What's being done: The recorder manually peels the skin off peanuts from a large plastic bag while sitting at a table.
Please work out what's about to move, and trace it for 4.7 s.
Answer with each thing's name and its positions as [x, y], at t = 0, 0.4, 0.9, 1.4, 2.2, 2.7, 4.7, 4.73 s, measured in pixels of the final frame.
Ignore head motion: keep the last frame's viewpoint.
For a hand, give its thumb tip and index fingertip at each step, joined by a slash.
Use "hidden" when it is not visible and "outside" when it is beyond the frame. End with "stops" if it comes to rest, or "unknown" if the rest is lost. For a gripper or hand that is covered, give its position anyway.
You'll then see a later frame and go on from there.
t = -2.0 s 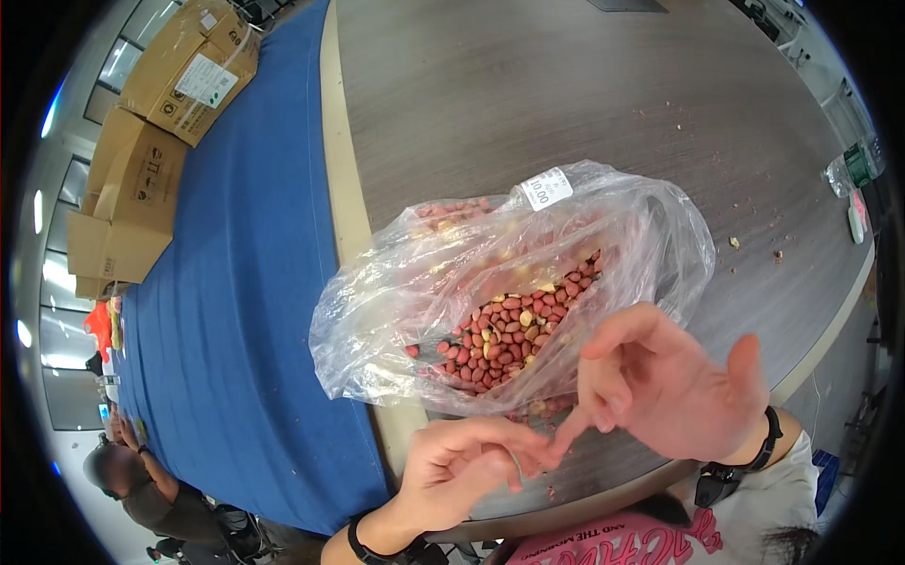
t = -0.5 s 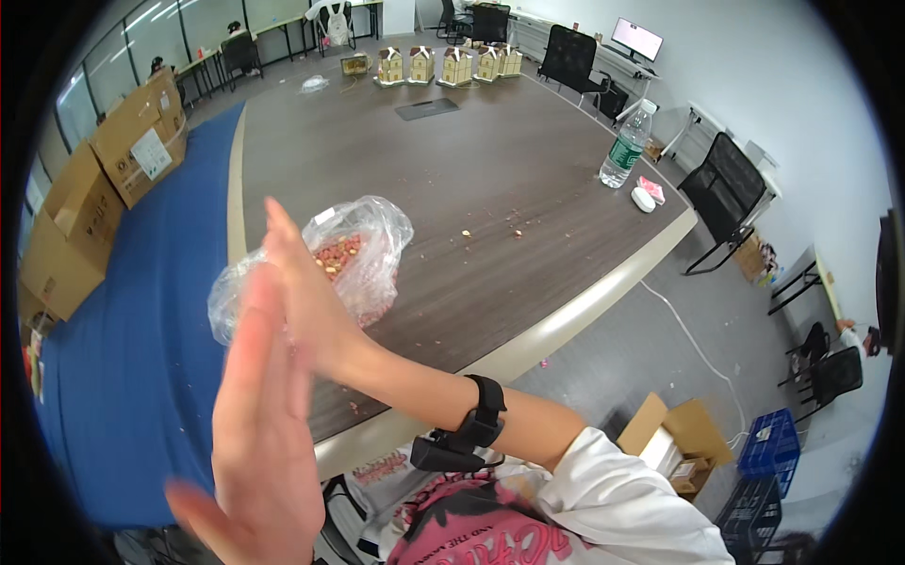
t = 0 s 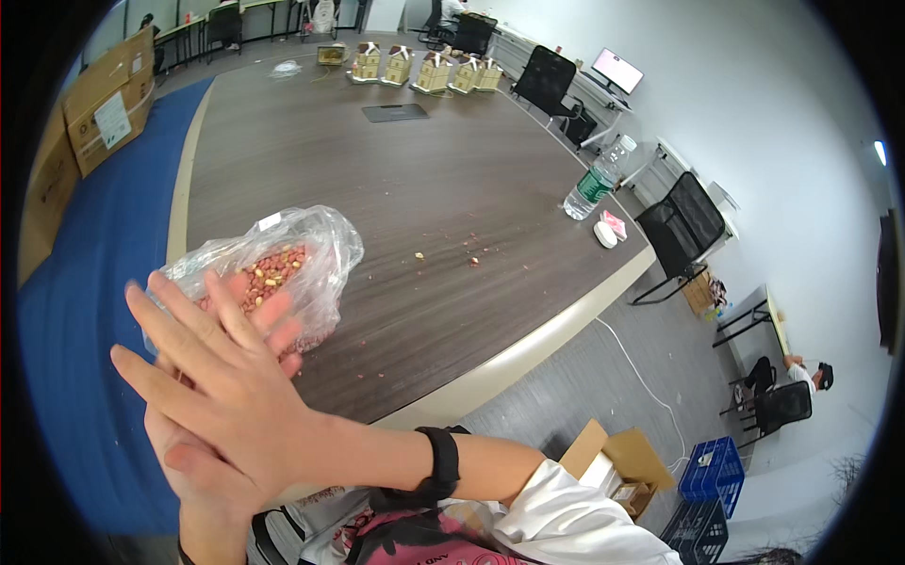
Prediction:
left hand: [217, 356]/[180, 280] [210, 341]/[186, 254] [153, 387]/[223, 319] [177, 377]/[142, 305] [214, 339]/[166, 263] [268, 358]/[271, 344] [292, 406]/[287, 407] [292, 406]/[286, 407]
right hand: [180, 383]/[172, 260] [173, 376]/[151, 294] [198, 376]/[166, 329] [223, 352]/[199, 313] [515, 243]/[252, 270] [423, 190]/[315, 194] [413, 225]/[297, 270] [411, 225]/[297, 270]

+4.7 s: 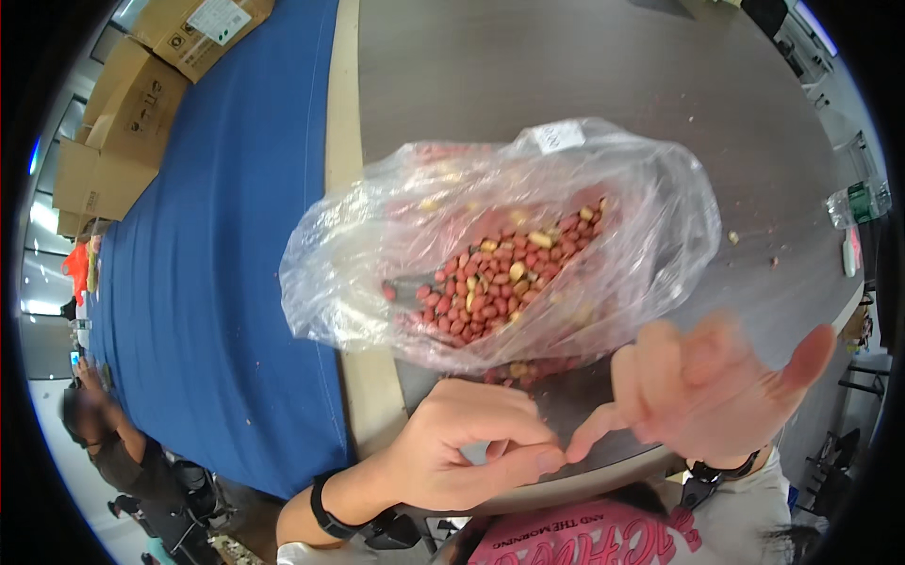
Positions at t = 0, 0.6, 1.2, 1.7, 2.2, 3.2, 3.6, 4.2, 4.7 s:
left hand: [548, 462]/[538, 461] [545, 461]/[547, 453] [542, 463]/[552, 454] [548, 453]/[555, 449] [535, 437]/[550, 429] [536, 440]/[561, 425] [532, 435]/[555, 427] [538, 433]/[560, 419] [540, 433]/[561, 424]
right hand: [828, 304]/[704, 369] [827, 323]/[680, 420] [827, 311]/[650, 386] [814, 281]/[641, 349] [820, 283]/[655, 335] [826, 301]/[625, 336] [813, 281]/[628, 306] [810, 278]/[626, 302] [817, 301]/[607, 323]

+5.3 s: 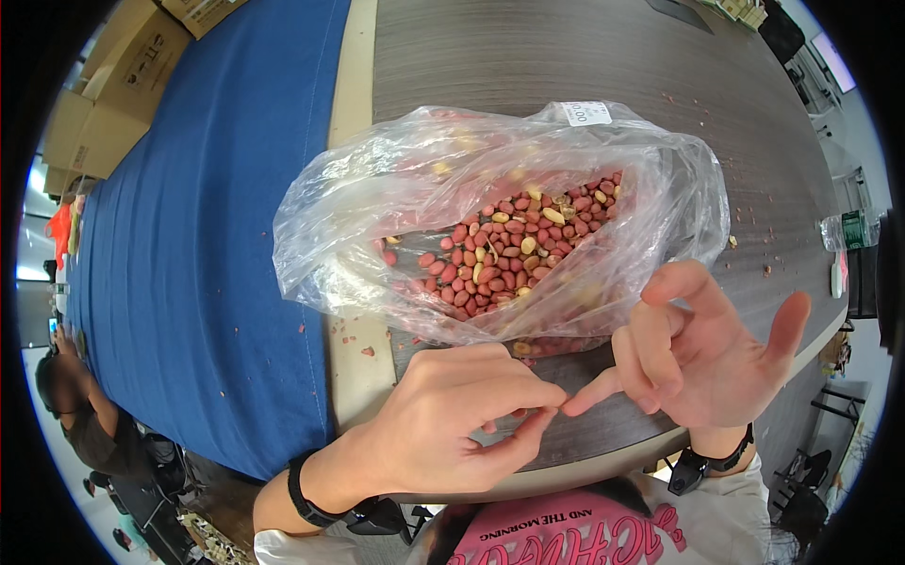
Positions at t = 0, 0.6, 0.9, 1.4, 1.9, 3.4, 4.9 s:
left hand: [532, 411]/[558, 399] [544, 430]/[561, 424] [541, 445]/[559, 435] [546, 440]/[560, 432] [547, 441]/[559, 435] [537, 427]/[554, 420] [510, 391]/[527, 357]
right hand: [812, 278]/[645, 268] [818, 279]/[675, 296] [807, 291]/[660, 299] [807, 287]/[647, 295] [801, 273]/[646, 280] [814, 283]/[648, 288] [770, 484]/[616, 413]

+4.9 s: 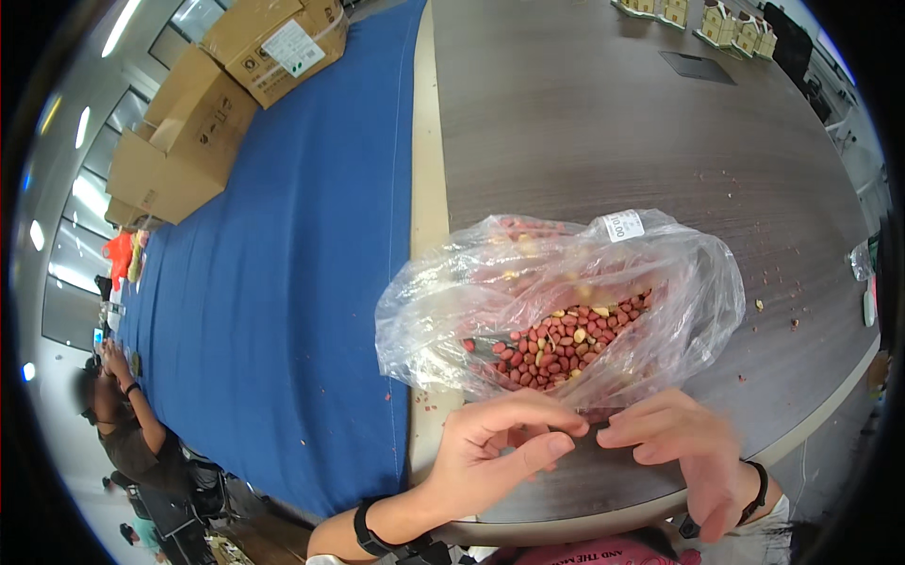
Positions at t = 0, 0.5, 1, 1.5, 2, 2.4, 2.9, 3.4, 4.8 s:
left hand: [561, 447]/[575, 421] [554, 445]/[566, 441] [555, 444]/[566, 441] [551, 435]/[562, 420] [578, 443]/[583, 439] [584, 431]/[594, 421] [589, 420]/[600, 407] [580, 420]/[589, 409] [577, 439]/[586, 430]
right hand: [756, 514]/[638, 461] outside/[578, 450] outside/[588, 438] outside/[600, 432] outside/[630, 425] [652, 478]/[680, 350] [619, 470]/[643, 326] [636, 499]/[644, 316] [644, 547]/[666, 419]

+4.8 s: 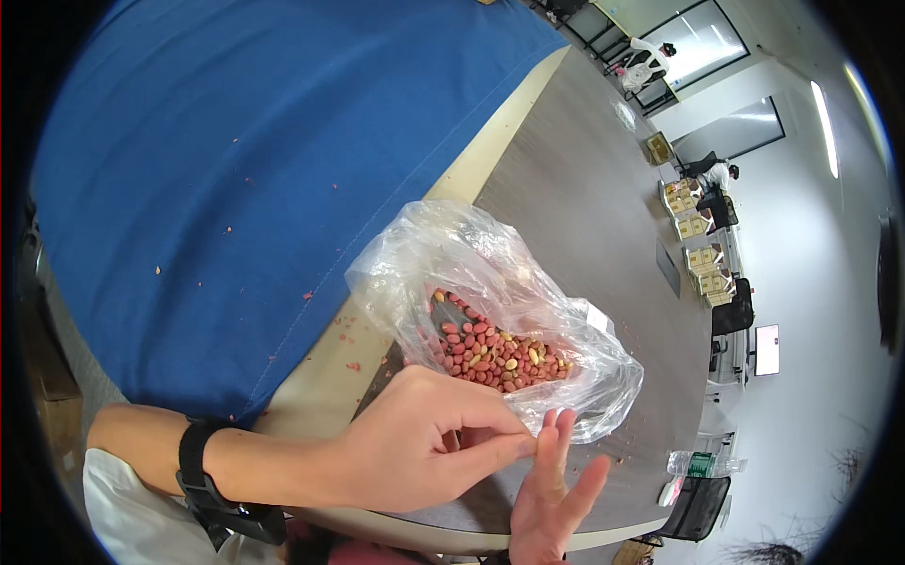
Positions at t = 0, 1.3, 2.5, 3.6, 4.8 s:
left hand: [516, 447]/[522, 442] [523, 480]/[529, 470] [496, 531]/[474, 542] [477, 523]/[465, 532] [606, 479]/[622, 380]
right hand: [557, 556]/[614, 450] outside/[580, 465] [485, 541]/[508, 530] [485, 526]/[492, 521] outside/[624, 557]

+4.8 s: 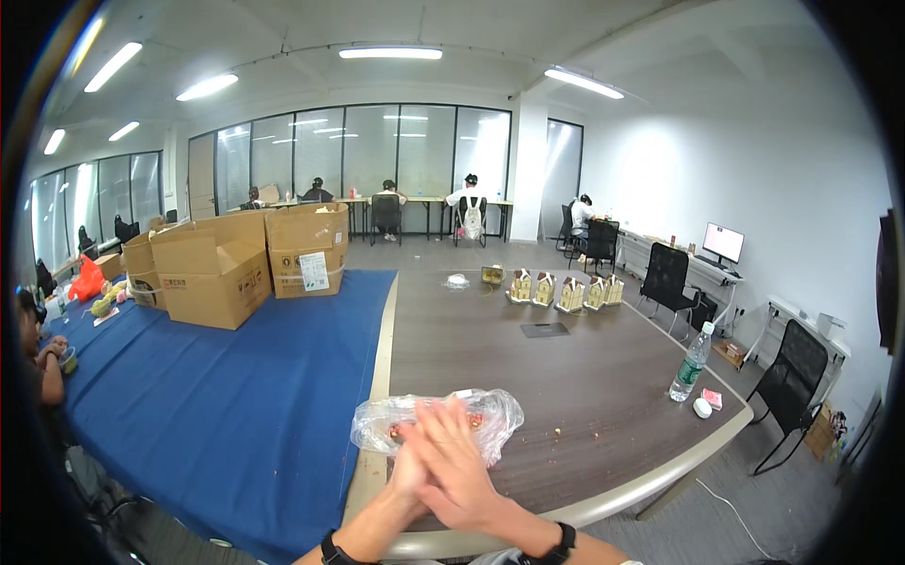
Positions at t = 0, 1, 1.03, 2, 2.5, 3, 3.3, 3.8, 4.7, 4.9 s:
left hand: [433, 416]/[442, 395] outside outside outside outside outside outside outside outside outside
right hand: [413, 488]/[414, 414] [713, 535]/[631, 562] [713, 539]/outside unknown

